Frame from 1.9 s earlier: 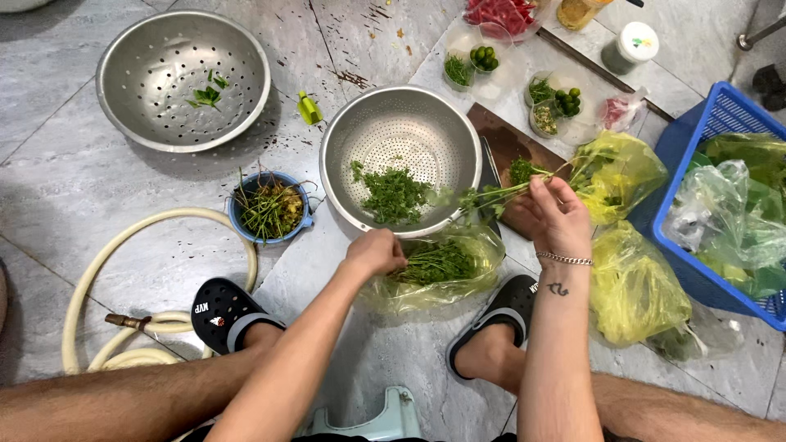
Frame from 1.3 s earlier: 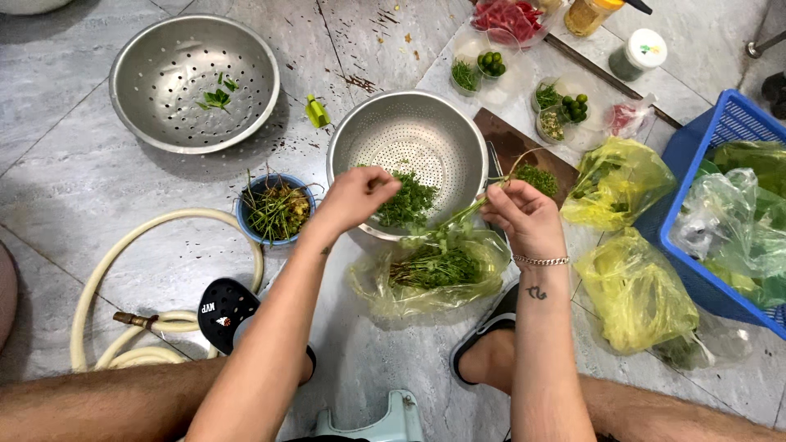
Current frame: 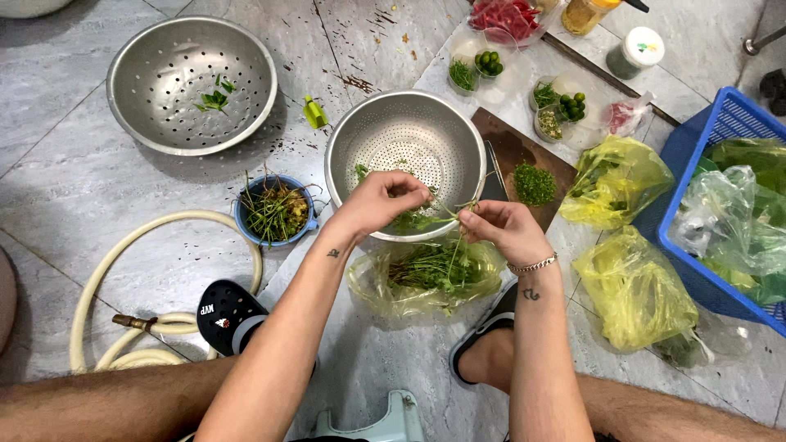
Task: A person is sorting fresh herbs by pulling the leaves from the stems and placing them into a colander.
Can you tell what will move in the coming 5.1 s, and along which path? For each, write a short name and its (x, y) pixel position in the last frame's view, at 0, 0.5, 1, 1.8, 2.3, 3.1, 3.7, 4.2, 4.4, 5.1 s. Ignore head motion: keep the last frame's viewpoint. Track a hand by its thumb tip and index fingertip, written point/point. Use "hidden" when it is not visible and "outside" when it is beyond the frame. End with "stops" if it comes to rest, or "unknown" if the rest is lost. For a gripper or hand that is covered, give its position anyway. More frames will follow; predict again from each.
long leafy herb sprig: (452, 217) (459, 206) (458, 196) (455, 201) (479, 197) (471, 192) (493, 186) (475, 197) (468, 203) (468, 187)
handful of plucked herb leaves: hidden hidden hidden hidden hidden hidden (402, 187) (428, 194) (430, 203) (411, 199)
left hand: (430, 199)/(430, 195) (403, 158)/(408, 160) (444, 201)/(445, 196) (424, 188)/(424, 186) (419, 172)/(422, 187) (440, 197)/(442, 193) (401, 166)/(412, 169) (455, 196)/(455, 195) (459, 207)/(456, 208) (433, 194)/(433, 205)
right hand: (460, 217)/(462, 219) (467, 202)/(469, 205) (464, 194)/(468, 201) (461, 189)/(469, 194) (493, 177)/(501, 188) (483, 180)/(491, 190) (500, 174)/(510, 188) (476, 178)/(489, 188) stops

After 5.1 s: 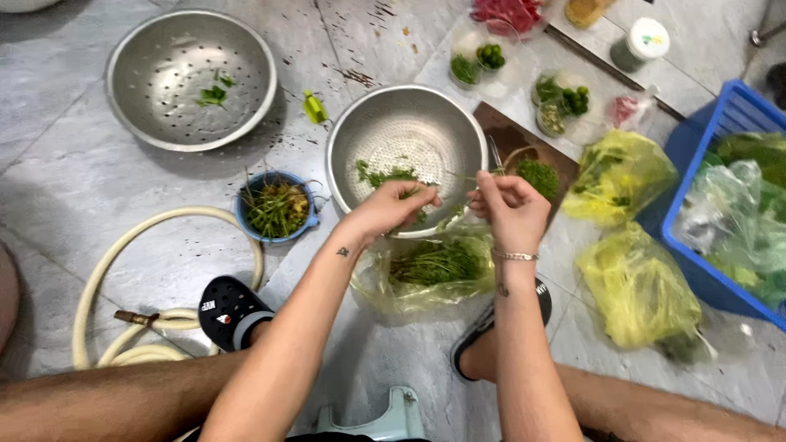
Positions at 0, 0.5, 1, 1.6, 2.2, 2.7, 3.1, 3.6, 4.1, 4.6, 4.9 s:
long leafy herb sprig: (469, 184) (292, 193) hidden hidden hidden hidden hidden hidden hidden hidden hidden
small thin herb sprig: hidden hidden hidden hidden (430, 225) (446, 202) (443, 199) (439, 201) (444, 199) (424, 201) (305, 202)
handful of plucked herb leaves: (411, 196) (392, 207) (376, 216) (378, 217) (373, 181) (406, 194) (412, 194) (408, 190) (411, 189) (387, 188) hidden
left hand: (434, 191)/(434, 202) (398, 216)/(401, 225) (392, 197)/(396, 209) (397, 199)/(400, 210) (399, 174)/(398, 183) (436, 199)/(446, 196) (432, 202)/(439, 198) (431, 205)/(435, 193) (440, 203)/(443, 190) (411, 204)/(409, 187) (401, 276)/(398, 277)
right hand: (478, 173)/(488, 182) (295, 180)/(305, 183) (454, 242)/(454, 242) (409, 273)/(408, 269) (439, 225)/(441, 217) (450, 214)/(453, 203) (448, 214)/(452, 200) (447, 214)/(452, 201) (449, 213)/(451, 201) (425, 201)/(431, 192) (307, 207)/(310, 202)

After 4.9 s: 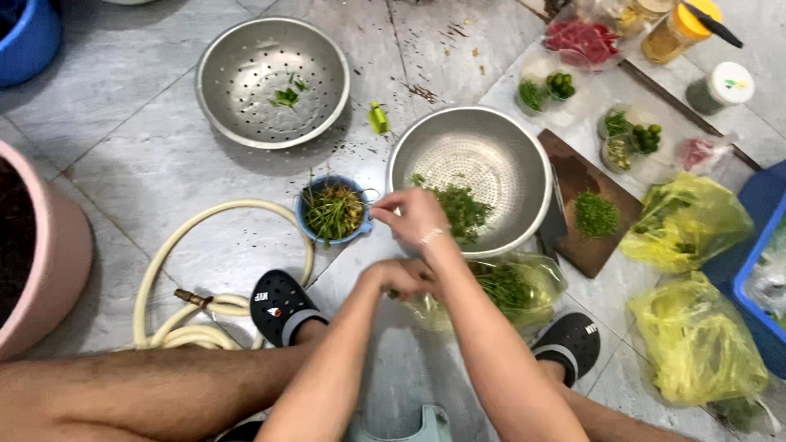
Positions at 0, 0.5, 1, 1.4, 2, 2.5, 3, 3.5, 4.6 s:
branched leafy herb sprig: hidden hidden hidden (474, 283) (514, 277) (513, 286) (531, 295) (551, 275) (582, 260)
handful of plucked herb leaves: hidden hidden hidden hidden (443, 250) (481, 259) (479, 261) (480, 241) (487, 240)
left hand: (444, 293)/(439, 293) (439, 278)/(431, 279) (440, 286)/(437, 282) (442, 283)/(438, 279) (458, 267)/(454, 265) (501, 287)/(502, 264) (500, 285)/(497, 280) (515, 252)/(514, 245) (515, 256)/(514, 255)
right hand: (367, 214)/(370, 208) (480, 266)/(479, 260) (477, 279)/(479, 284) (480, 283)/(479, 282) (526, 275)/(526, 266) (514, 277)/(513, 264) (535, 264)/(529, 268) (564, 248)/(550, 246) (593, 238)/(579, 236)

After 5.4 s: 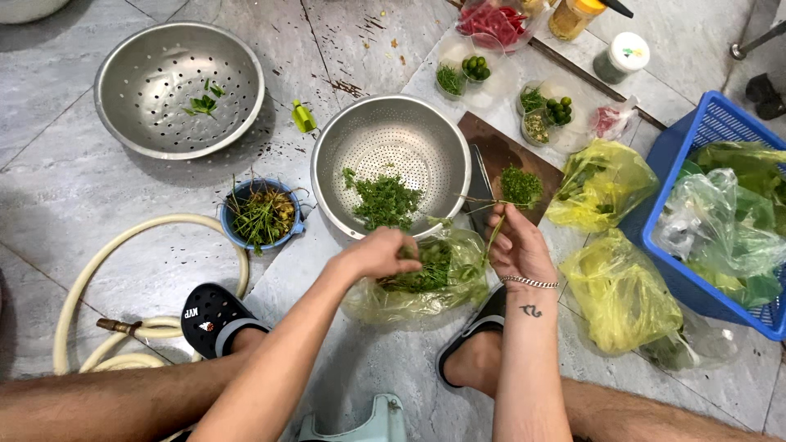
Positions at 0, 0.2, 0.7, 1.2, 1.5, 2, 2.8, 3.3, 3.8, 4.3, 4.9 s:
branched leafy herb sprig: (495, 223) (487, 223) (476, 219) (460, 224) (455, 223) (462, 216) (470, 212) (477, 205) (482, 203) (472, 200) (474, 196)
handful of plucked herb leaves: (405, 237) (406, 239) (411, 232) (416, 223) (413, 222) (412, 226) (412, 232) (392, 219) (399, 214) (406, 208) (401, 206)
left hand: (421, 272)/(415, 268) (424, 255)/(418, 249) (425, 265)/(419, 267) (449, 233)/(446, 235) (448, 232)/(444, 235) (444, 235)/(445, 245) (442, 238)/(444, 246) (418, 210)/(416, 218) (306, 221)/(290, 229) (432, 221)/(432, 216) (433, 205)/(435, 200)
right hand: (508, 207)/(495, 206) (501, 208)/(488, 206) (493, 200)/(487, 204) (468, 199)/(468, 205) (464, 205)/(467, 209) (470, 203)/(475, 208) (480, 199)/(481, 201) (491, 196)/(490, 201) (496, 194)/(499, 199) (486, 199)/(489, 201) (487, 193)/(486, 195)

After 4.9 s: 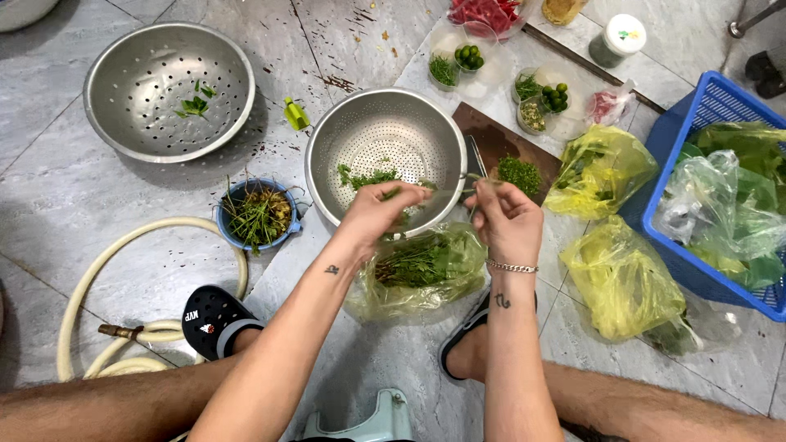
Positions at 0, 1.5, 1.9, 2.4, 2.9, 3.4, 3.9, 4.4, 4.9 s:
branched leafy herb sprig: (467, 187) (480, 180) (462, 185) (447, 190) (446, 192) (470, 185) (439, 196) (440, 196) (434, 200)
handful of plucked herb leaves: (393, 199) (389, 201) (404, 189) (408, 203) (398, 202) (393, 216) (397, 202) stops
left hand: (425, 197)/(427, 192) (387, 173)/(397, 178) (424, 187)/(429, 180) (427, 202)/(433, 196) (434, 203)/(434, 199) (423, 198)/(423, 199) (433, 201)/(431, 199) stops
right hand: (480, 183)/(479, 185) (502, 180)/(493, 186) (481, 182)/(474, 186) (469, 185)/(459, 189) (469, 188)/(463, 190) (497, 182)/(490, 183) (441, 198)/(441, 197) (445, 198)/(445, 199) (436, 201)/(438, 200)

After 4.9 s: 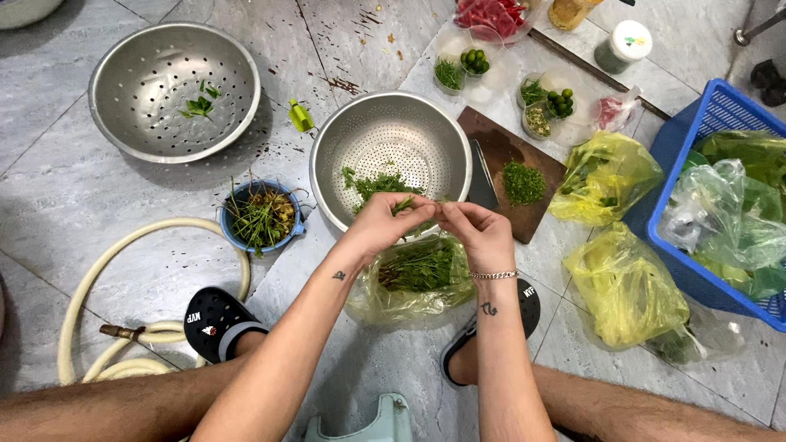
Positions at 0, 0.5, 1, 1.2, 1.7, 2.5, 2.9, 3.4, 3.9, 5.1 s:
branched leafy herb sprig: (440, 204) (448, 198) (441, 195) (385, 193) (280, 200) hidden hidden hidden hidden hidden
handful of plucked herb leaves: (404, 205) (386, 215) (381, 202) stops
left hand: (436, 210)/(436, 204) (390, 188)/(402, 195) (335, 168)/(349, 172) (340, 228)/(347, 235) (367, 289)/(370, 299) (373, 287)/(373, 281) (377, 288)/(375, 283) (374, 287)/(370, 283) (364, 289)/(364, 283) (375, 283)/(372, 277)
right hand: (442, 205)/(443, 204) (461, 201)/(459, 201) (455, 196)/(456, 197) (385, 192)/(391, 190) (286, 204)/(286, 205) (428, 267)/(430, 259) (411, 267)/(413, 263) (403, 266)/(402, 260) (404, 270)/(411, 272) (430, 274)/(432, 265)

